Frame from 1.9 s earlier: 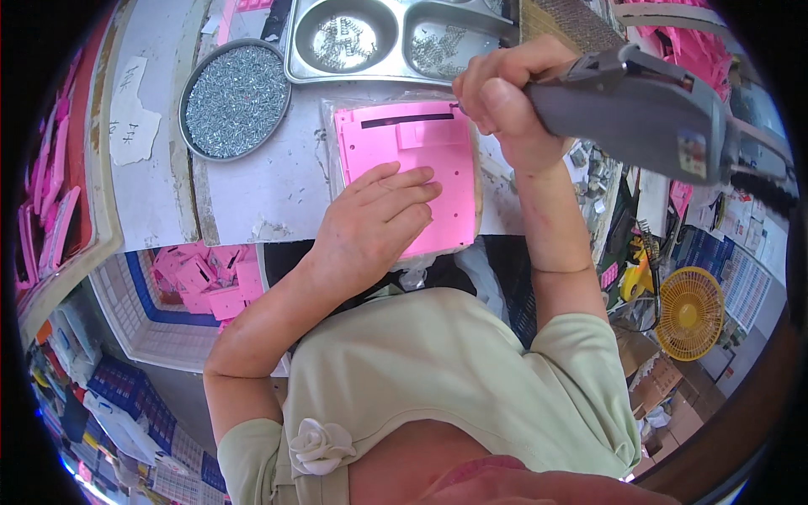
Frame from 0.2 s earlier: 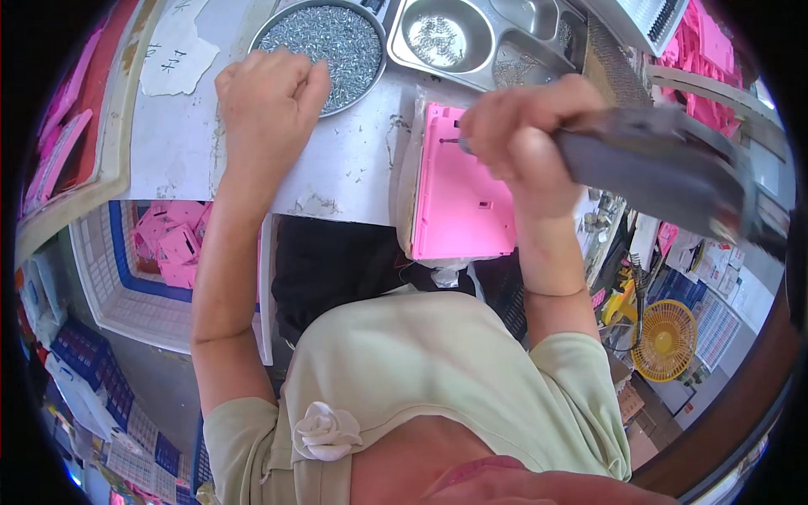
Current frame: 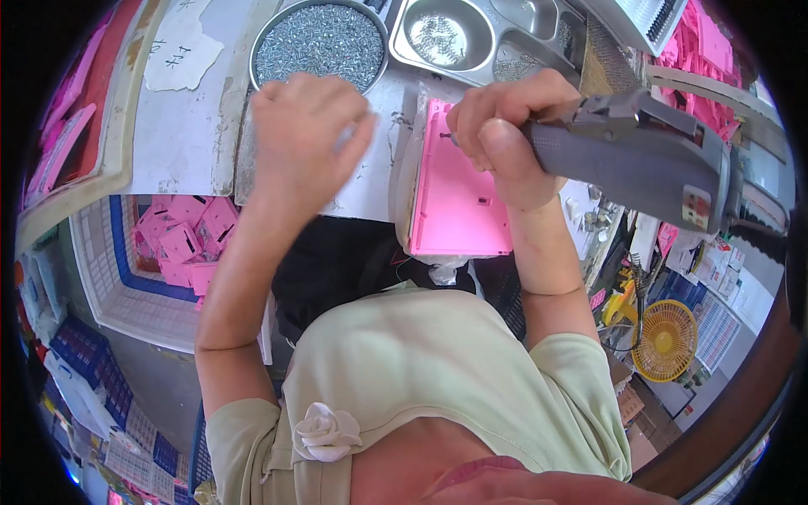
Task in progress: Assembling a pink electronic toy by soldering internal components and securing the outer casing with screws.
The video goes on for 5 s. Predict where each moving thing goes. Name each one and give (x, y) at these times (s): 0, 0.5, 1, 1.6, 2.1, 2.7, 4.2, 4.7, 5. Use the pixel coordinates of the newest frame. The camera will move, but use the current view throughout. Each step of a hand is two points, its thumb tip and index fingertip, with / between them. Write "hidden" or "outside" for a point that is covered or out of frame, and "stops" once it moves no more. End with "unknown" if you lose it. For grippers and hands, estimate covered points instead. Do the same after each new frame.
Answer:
grey electric screwdriver: (627, 154) (652, 283) (566, 339) (597, 384) (524, 404) (678, 267) (706, 194) (725, 181) (737, 77)
closed pink toy casing: (460, 184) (460, 184) (460, 184) (460, 184) (470, 190) (499, 189) hidden hidden hidden
left hand: (373, 118)/(361, 119) (418, 195)/(418, 188) (383, 212)/(365, 218) (417, 237)/(422, 227) (405, 237)/(433, 199) (472, 211)/(501, 197) (192, 101)/(188, 104) unknown
right hand: (474, 125)/(499, 116) (581, 280)/(553, 197) (427, 274)/(458, 251) (516, 348)/(521, 284) (419, 320)/(440, 308) (615, 228)/(619, 201) (659, 176)/(663, 132) (660, 166)/(690, 135) (558, 187)/(551, 147)

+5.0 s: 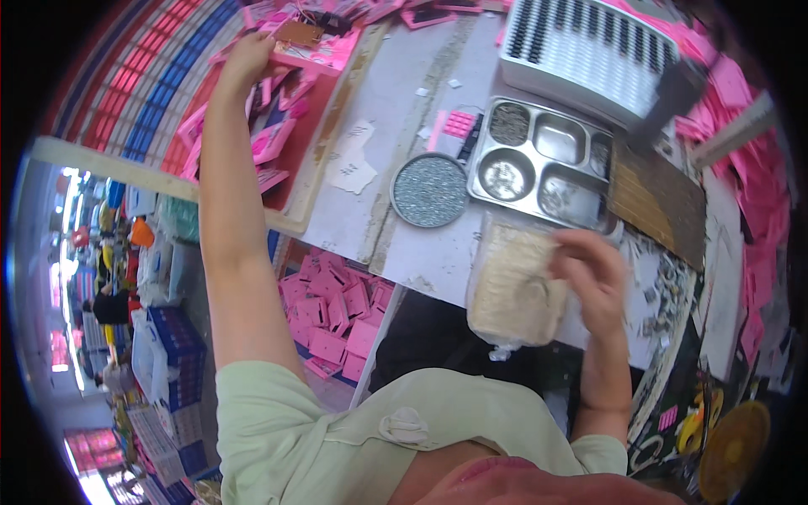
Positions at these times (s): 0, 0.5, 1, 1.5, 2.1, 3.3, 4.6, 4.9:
open pink toy casing with circuit board: (312, 40) (531, 272) (519, 281) stops
left hand: (274, 39)/(282, 35) (483, 296)/(480, 251) (480, 335)/(486, 279) (507, 360)/(526, 350) (466, 362)/(463, 358) (464, 330)/(470, 321) (465, 326)/(472, 316) (468, 327)/(474, 315)
right hand: (560, 266)/(552, 239) (560, 274)/(555, 248) (553, 284)/(560, 262) (523, 391)/(524, 366) (484, 342)/(486, 323) (668, 90)/(669, 86) (538, 321)/(542, 314) (533, 327)/(537, 317)

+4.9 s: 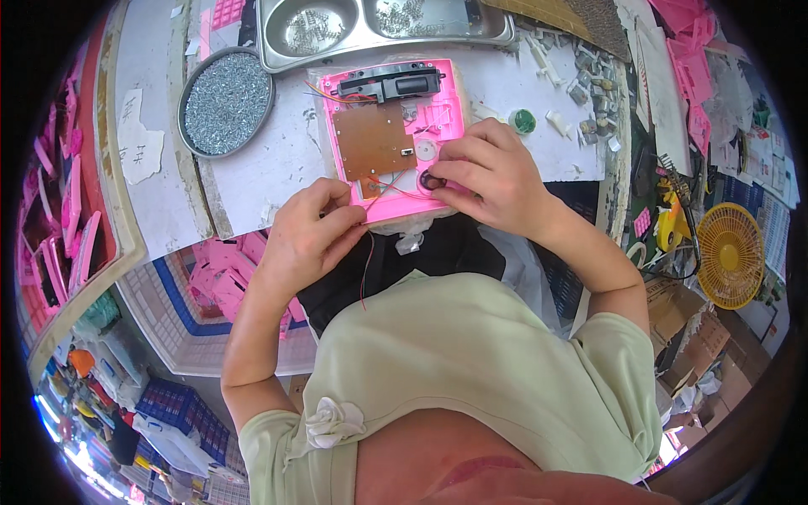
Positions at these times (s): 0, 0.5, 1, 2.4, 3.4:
left hand: (361, 229)/(358, 213) (356, 232)/(355, 216) (351, 241)/(357, 219) (443, 22)/(443, 0) (431, 9)/(431, 20)
right hand: (441, 188)/(441, 175) (438, 191)/(431, 174) (530, 60)/(543, 56) outside/(445, 16) outside/(461, 10)

